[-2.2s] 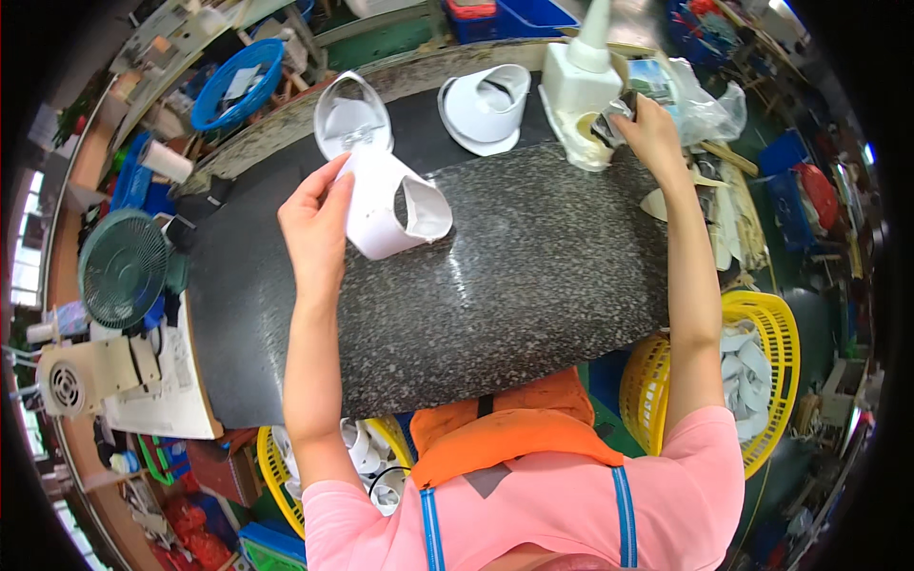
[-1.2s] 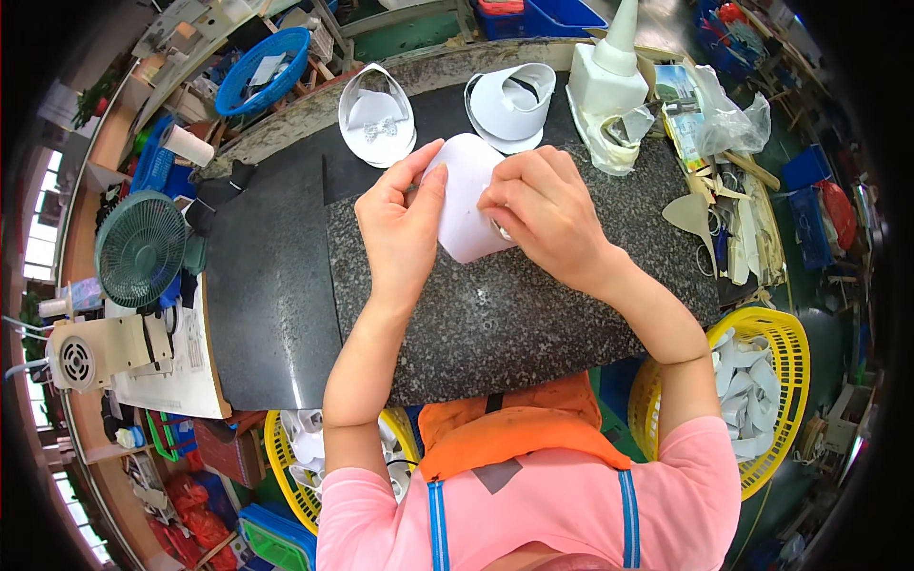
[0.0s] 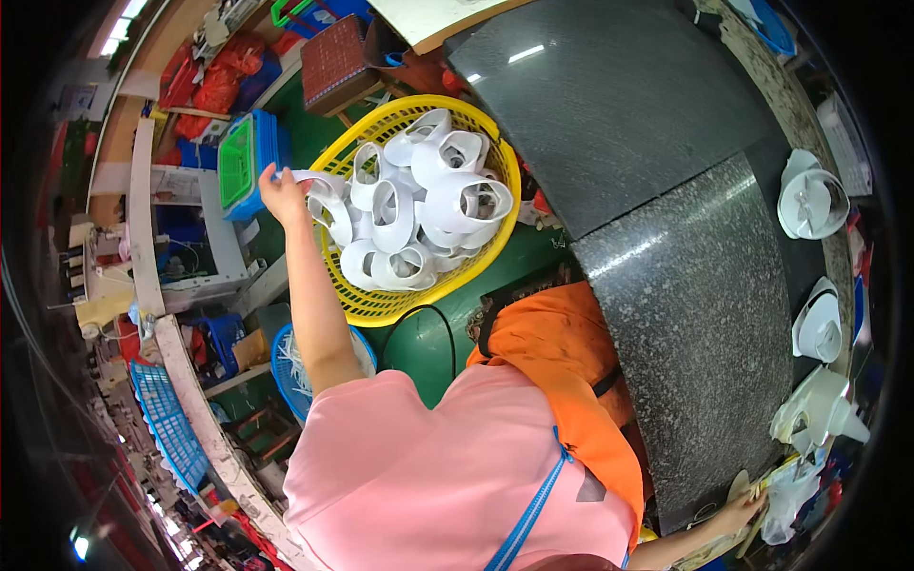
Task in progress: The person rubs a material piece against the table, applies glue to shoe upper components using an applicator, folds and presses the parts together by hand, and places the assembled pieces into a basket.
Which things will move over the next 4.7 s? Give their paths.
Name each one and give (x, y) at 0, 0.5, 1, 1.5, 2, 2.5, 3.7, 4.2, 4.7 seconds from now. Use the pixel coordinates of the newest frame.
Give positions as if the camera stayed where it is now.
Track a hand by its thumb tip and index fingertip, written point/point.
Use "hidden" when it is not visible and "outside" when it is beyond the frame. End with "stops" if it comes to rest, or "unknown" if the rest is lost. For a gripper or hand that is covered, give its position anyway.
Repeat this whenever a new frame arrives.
white shoe upper: (820, 325) (820, 325) (820, 325) (836, 318) (709, 146) (761, 173) stops
white shoe upper: hidden hidden hidden (810, 332) (793, 295) (787, 267) (762, 314) stops
glue applicator brush: (803, 440) (803, 440) (803, 440) (803, 440) (803, 440) (803, 440) (789, 456) (775, 319) (774, 320)
left hand: (287, 168)/(274, 164) (344, 219)/(331, 212) (766, 278)/(795, 275) (806, 307)/(835, 298) (689, 111)/(677, 68) (749, 280)/(809, 284) (728, 303)/(749, 321) (721, 309)/(741, 313) (719, 307)/(729, 306)
right hand: (756, 491)/(761, 491) (734, 511)/(741, 508) (743, 487)/(757, 490) (797, 467)/(809, 471) (809, 303)/(812, 301) (789, 292)/(792, 279) (787, 456)/(797, 457) (765, 332)/(777, 317) (768, 334)/(774, 314)

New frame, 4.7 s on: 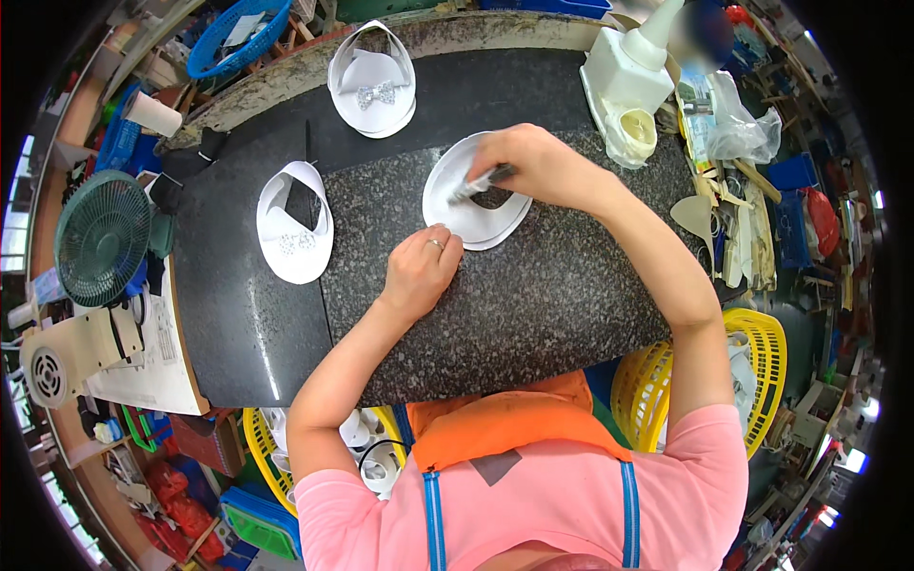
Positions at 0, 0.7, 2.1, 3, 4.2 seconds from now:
white shoe upper: (473, 193) (474, 191) (423, 201) (453, 153) (321, 298)
glue applicator brush: (480, 183) (520, 195) (567, 186) (503, 191) (437, 207)
left hand: (453, 252)/(452, 243) (449, 247)/(454, 238) (376, 197)/(377, 182) (458, 87)/(462, 83) (266, 325)/(258, 303)
right hand: (496, 192)/(472, 182) (533, 198)/(511, 194) (567, 190)/(553, 174) (499, 201)/(490, 186) (467, 202)/(451, 183)

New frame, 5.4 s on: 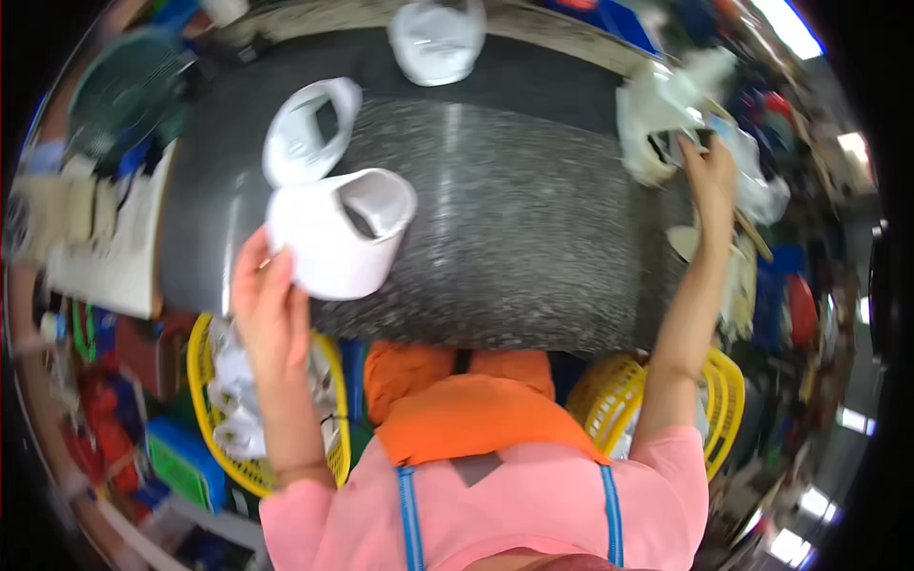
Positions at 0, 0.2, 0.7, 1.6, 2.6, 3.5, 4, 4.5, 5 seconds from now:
white shoe upper: (310, 131) (310, 131) (310, 131) (310, 131) (310, 131) (310, 131) (310, 131) (313, 140) (278, 132)
white shoe upper: (338, 231) (410, 196) (469, 181) (458, 168) (481, 230) (166, 391) hidden hidden hidden
left hand: (287, 250)/(279, 220) (346, 224)/(331, 191) (450, 221)/(430, 185) (447, 215)/(424, 181) (490, 245)/(485, 208) (164, 410)/(152, 414) (172, 361)/(156, 360) (296, 186)/(304, 143) (256, 173)/(255, 160)
right hand: (671, 137)/(683, 137) (675, 140)/(692, 145) (487, 255)/(485, 239) (512, 232)/(515, 222) (502, 214)/(491, 207) (469, 313)/(481, 315) (527, 377)/(510, 365) (550, 372)/(540, 369) (552, 332)/(549, 331)

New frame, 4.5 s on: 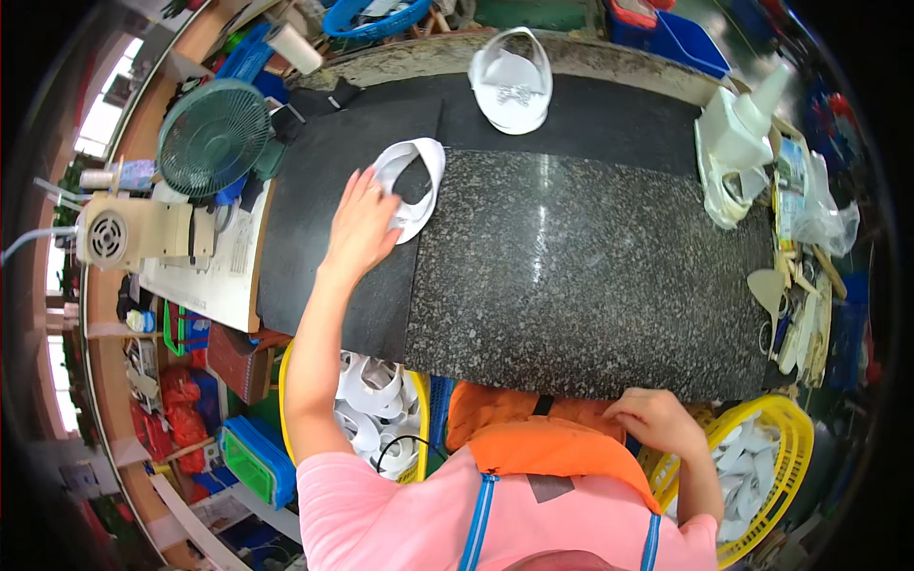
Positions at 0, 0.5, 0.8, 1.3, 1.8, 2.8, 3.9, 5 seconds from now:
white shoe upper: (407, 188) (373, 181) (531, 137) (588, 207) (578, 211) (573, 216) (572, 211) (544, 179)
glue applicator brush: (748, 186) (748, 186) (748, 186) (746, 189) (754, 210) (602, 226) (618, 224) (575, 221)
left hand: (393, 230)/(398, 192) (353, 219)/(352, 206) (488, 170)/(494, 156) (555, 246)/(567, 234) (548, 256)/(555, 246) (545, 271)/(548, 258) (540, 254)/(550, 247) (534, 121)/(542, 110)
right hand: (620, 421)/(611, 417) (626, 382)/(624, 380) (776, 181)/(791, 181) (754, 183)/(754, 174) (752, 216)/(757, 206) (621, 235)/(594, 213) (639, 245)/(609, 221) (586, 235)/(575, 215)

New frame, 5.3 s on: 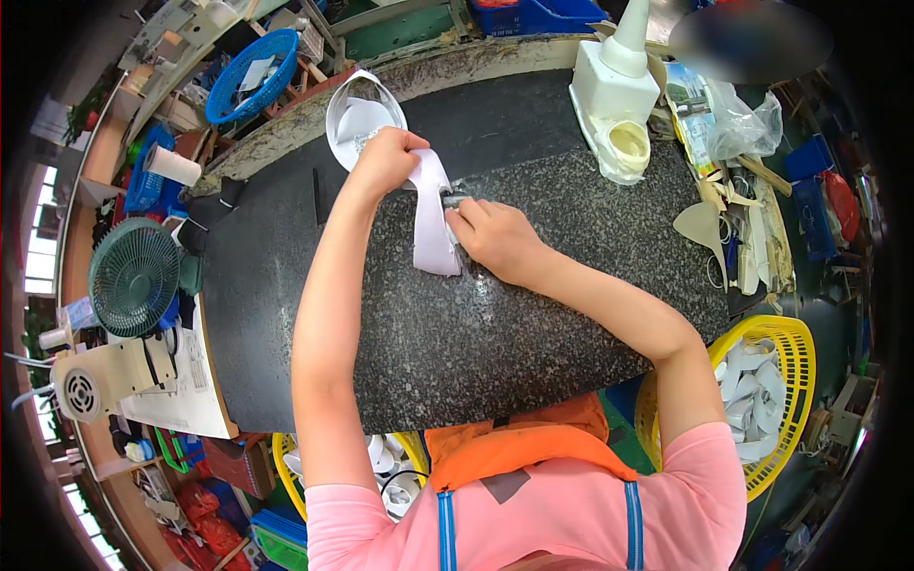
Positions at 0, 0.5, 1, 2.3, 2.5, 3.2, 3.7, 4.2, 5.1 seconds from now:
white shoe upper: (434, 211) (406, 214) (423, 246) (420, 247) (421, 249) (419, 252) (300, 313) (236, 491) (300, 520)
glue applicator brush: (457, 204) (511, 185) (482, 224) (652, 136) stops
left hand: (413, 159)/(424, 147) (372, 181)/(380, 153) (397, 269)/(384, 240) (374, 277)/(361, 251) (376, 282)/(361, 253) (376, 284)/(359, 256) (266, 355)/(241, 326) (222, 502)/(216, 501) (298, 545)/(290, 547)
right hand: (466, 234)/(458, 222) (527, 199)/(512, 172) (487, 218)/(475, 207) (650, 131)/(654, 120) (648, 122)/(660, 105) (669, 116)/(686, 107) (505, 404)/(518, 395) (507, 417)/(528, 401) (532, 380)/(551, 381)

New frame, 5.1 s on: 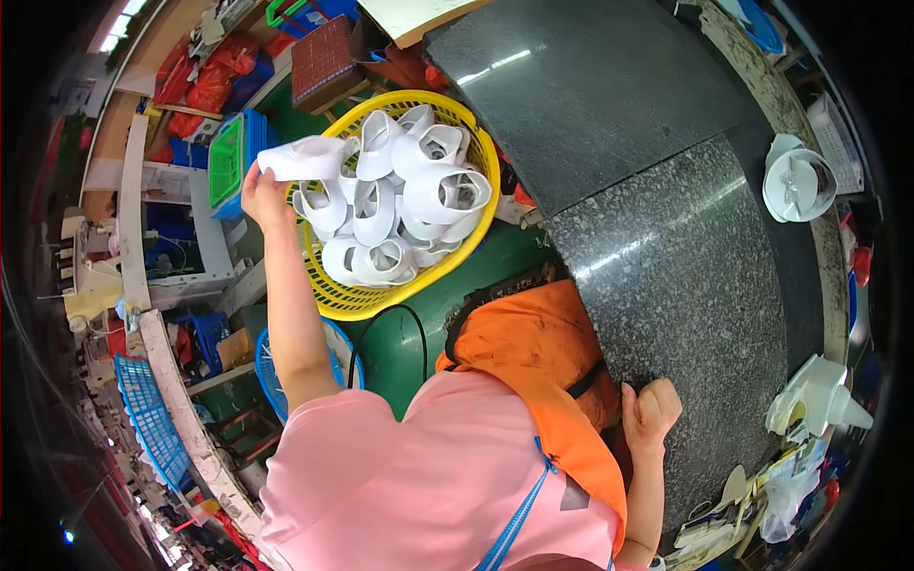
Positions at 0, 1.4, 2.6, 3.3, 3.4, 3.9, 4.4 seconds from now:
white shoe upper: (306, 158) (318, 206) hidden hidden hidden hidden hidden
white shoe upper with silver bow: (798, 181) (798, 181) (798, 181) (745, 130) stops
white shoe upper: hidden hidden hidden (796, 192) (790, 185) (798, 220) (772, 278)
left hand: (268, 169)/(260, 160) (316, 235)/(311, 240) (746, 177)/(748, 144) (749, 160)/(778, 143) (780, 203)/(800, 181) (791, 196)/(798, 208) (713, 270)/(749, 276)
right hand: (627, 387)/(640, 410) (648, 384)/(653, 411) (637, 375)/(649, 411) (639, 366)/(649, 402) (640, 366)/(649, 401) (669, 361)/(676, 395) (805, 435)/(795, 439)

